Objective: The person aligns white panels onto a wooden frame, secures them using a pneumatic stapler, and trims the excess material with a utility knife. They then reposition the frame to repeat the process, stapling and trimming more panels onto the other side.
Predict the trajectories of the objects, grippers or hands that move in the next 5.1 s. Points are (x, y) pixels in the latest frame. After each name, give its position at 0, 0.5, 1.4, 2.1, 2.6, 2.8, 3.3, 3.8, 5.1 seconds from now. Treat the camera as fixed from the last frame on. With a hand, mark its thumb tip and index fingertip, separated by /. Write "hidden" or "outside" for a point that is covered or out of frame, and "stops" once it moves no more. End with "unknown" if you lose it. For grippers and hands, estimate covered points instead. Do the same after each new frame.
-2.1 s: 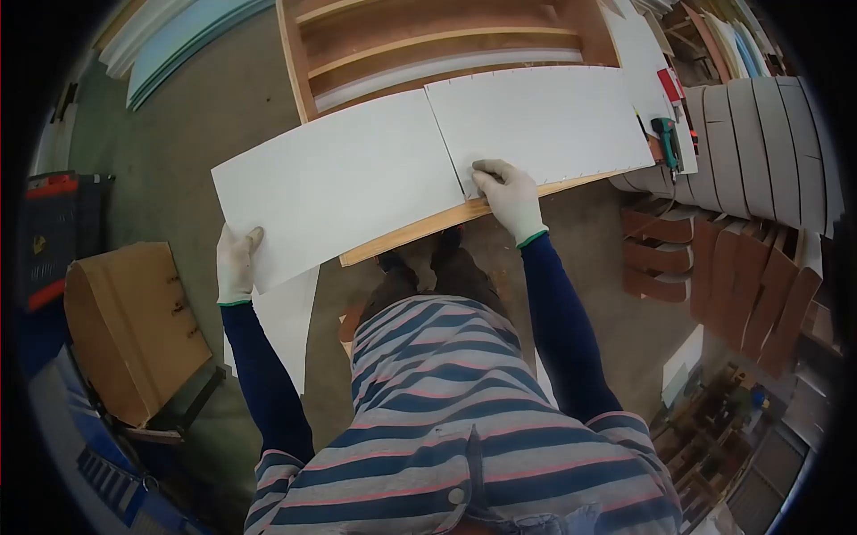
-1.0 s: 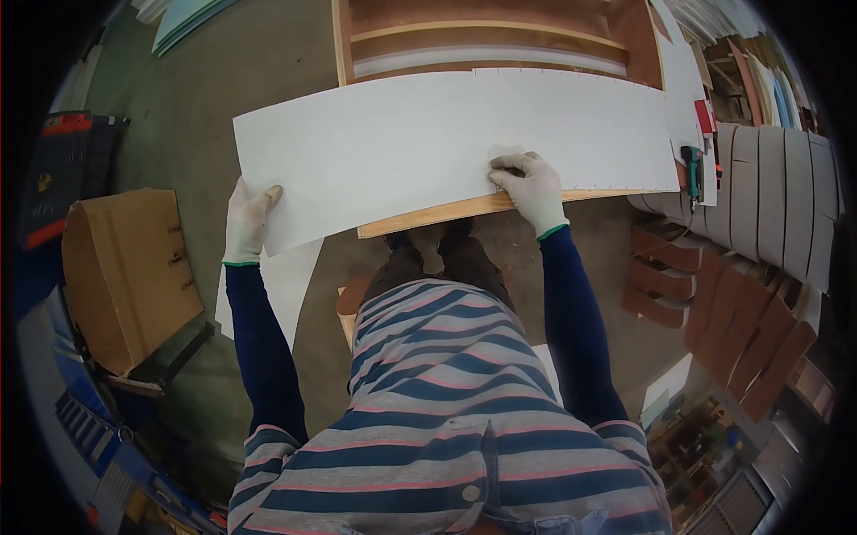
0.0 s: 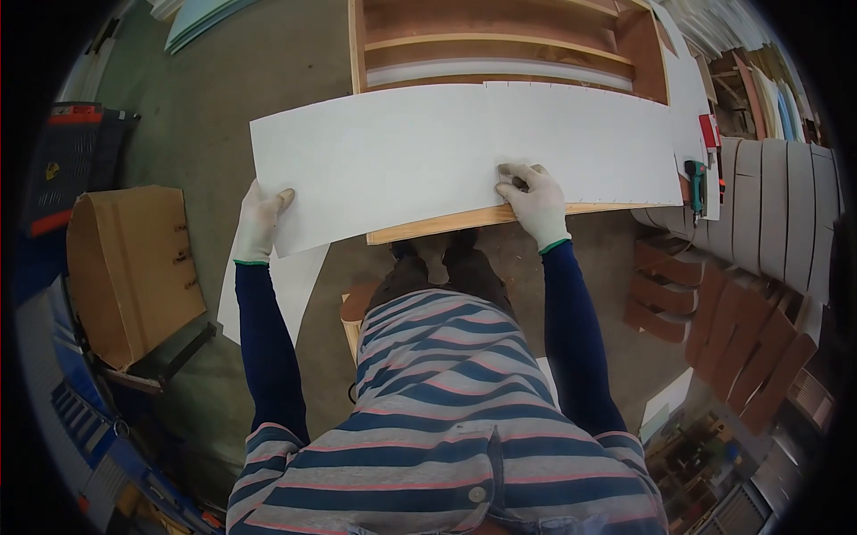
left hand: (286, 191)/(283, 171) (275, 189)/(269, 167) (285, 179)/(275, 162) (285, 167)/(272, 152) (286, 170)/(273, 154) (286, 170)/(273, 154) (285, 169)/(274, 154) (287, 169)/(276, 155) (467, 143)/(462, 108)
right hand: (502, 186)/(504, 170) (502, 186)/(507, 170) (488, 174)/(498, 152) (492, 168)/(499, 150) stops

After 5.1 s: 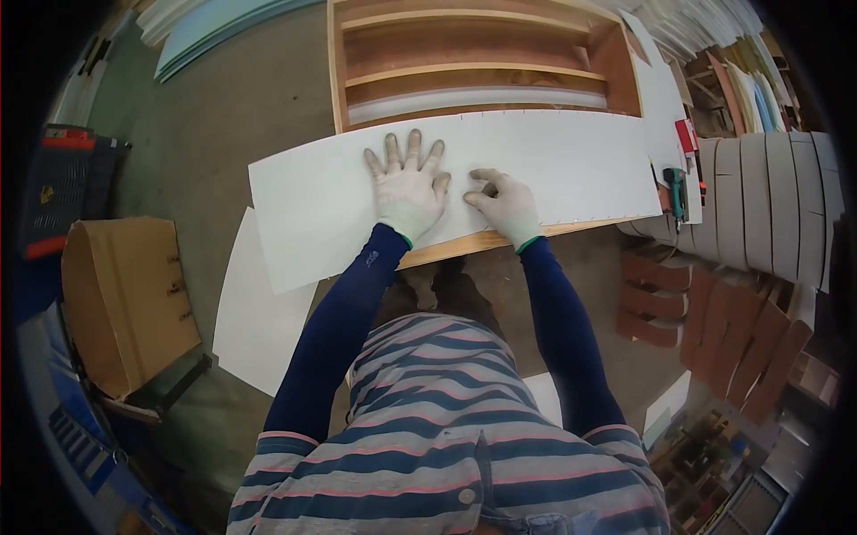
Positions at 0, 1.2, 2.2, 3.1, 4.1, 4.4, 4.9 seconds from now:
white curved panel: (359, 195) (372, 191) (405, 186) (365, 202) (361, 200) stops
green pneumatic stapler: (674, 189) (674, 189) (672, 185) (652, 229) (527, 150) (496, 119) (481, 112)
left hand: (445, 177)/(438, 142) (438, 173)/(430, 135) (435, 166)/(432, 133) (429, 163)/(429, 136) unknown
right hand: (470, 198)/(476, 175) (517, 208)/(523, 194) (673, 197)/(682, 182) (634, 236)/(639, 229) (511, 164)/(516, 159) (482, 137)/(494, 129) (464, 131)/(481, 127)

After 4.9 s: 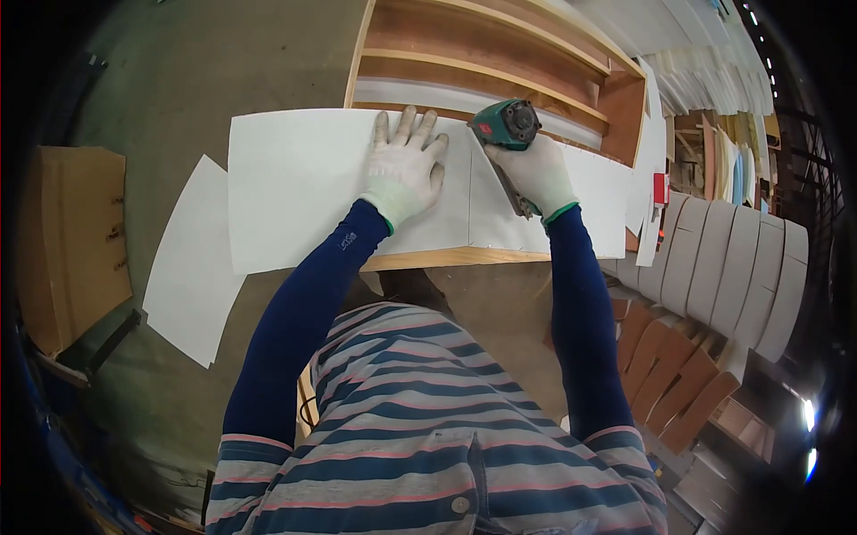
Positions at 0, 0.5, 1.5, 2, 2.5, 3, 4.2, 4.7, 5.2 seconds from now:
green pneumatic stapler: (506, 131) (487, 130) (443, 122) (407, 112) (376, 113) (533, 214) (493, 279) (458, 269) (417, 272)
left hand: (435, 166)/(442, 134) (317, 127)/(249, 95) (259, 168)/(244, 154) (259, 165)/(245, 154) (257, 167)/(245, 153) (385, 219)/(388, 185) (386, 271)/(394, 249) (376, 273)/(378, 256) (304, 267)/(290, 265)
right hand: (488, 148)/(501, 146) (474, 150)/(485, 143) (434, 142)/(450, 127) (405, 140)/(419, 119) (380, 141)/(391, 118) (514, 227)/(524, 216) (479, 292)/(489, 278) (450, 284)/(463, 272) (424, 286)/(437, 277)

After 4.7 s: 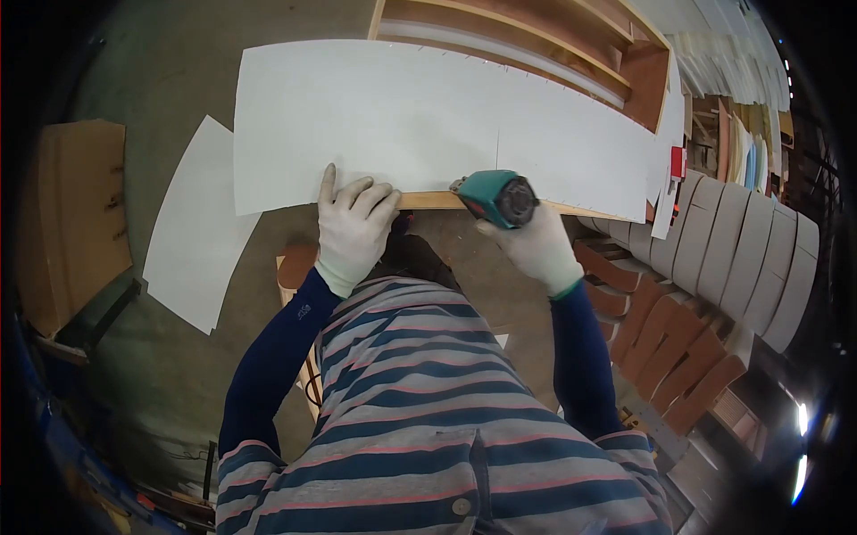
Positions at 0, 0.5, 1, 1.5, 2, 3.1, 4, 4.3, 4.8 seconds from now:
white curved panel: (364, 120) (349, 124) (334, 125) (328, 124) (351, 119) (349, 130) (343, 127) (339, 126) (335, 126)
green pneumatic stapler: (495, 199) (462, 200) (413, 201) (394, 204) (483, 176) (400, 27) (417, 51) (406, 52) (401, 58)
left hand: (393, 214)/(397, 193) (313, 207)/(297, 208) (314, 198)/(320, 201) (315, 198)/(322, 207) (345, 263)/(339, 248) (425, 119)/(368, 95) (422, 132)/(373, 98) stops
right hand: (476, 226)/(489, 215) (447, 227)/(460, 219) (400, 232)/(415, 219) (378, 236)/(396, 219) (457, 202)/(475, 189) (408, 60)/(419, 42) (413, 80)/(430, 62) (413, 85)/(427, 68) (401, 87)/(418, 70)

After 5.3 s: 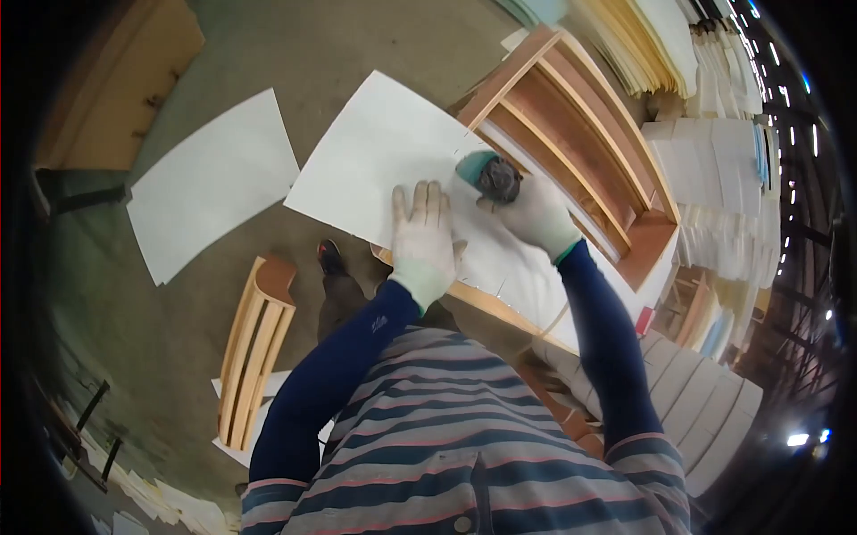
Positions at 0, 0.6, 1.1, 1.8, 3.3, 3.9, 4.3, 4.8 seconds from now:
white curved panel: (412, 185) (406, 186) (402, 183) (407, 198) (396, 189) (404, 193) stops
green pneumatic stapler: (489, 177) (481, 172) (479, 174) (500, 183) (431, 236) (452, 213) (447, 213) (474, 205)
left hand: (462, 242)/(445, 191) (458, 243)/(434, 200) (457, 245)/(437, 200) (435, 282)/(420, 237) (386, 264)/(380, 254) (408, 236)/(394, 228) stops
right hand: (481, 202)/(495, 190) (472, 202)/(489, 196) (470, 202)/(490, 199) (486, 212)/(496, 198) (419, 267)/(432, 260) (438, 246)/(455, 239) (437, 243)/(447, 238) (458, 237)/(473, 228)

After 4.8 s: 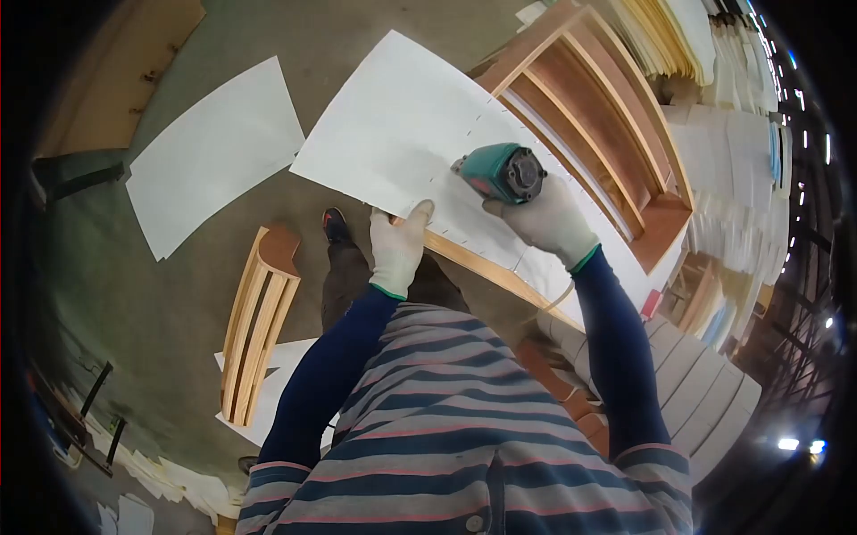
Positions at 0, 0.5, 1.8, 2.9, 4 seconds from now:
green pneumatic stapler: (502, 174) (487, 164) (503, 152) (509, 144) (490, 153)
right hand: (485, 207)/(499, 198) (474, 195)/(489, 187) (487, 180)/(506, 176) (498, 171)/(514, 171) (477, 187)/(498, 181)

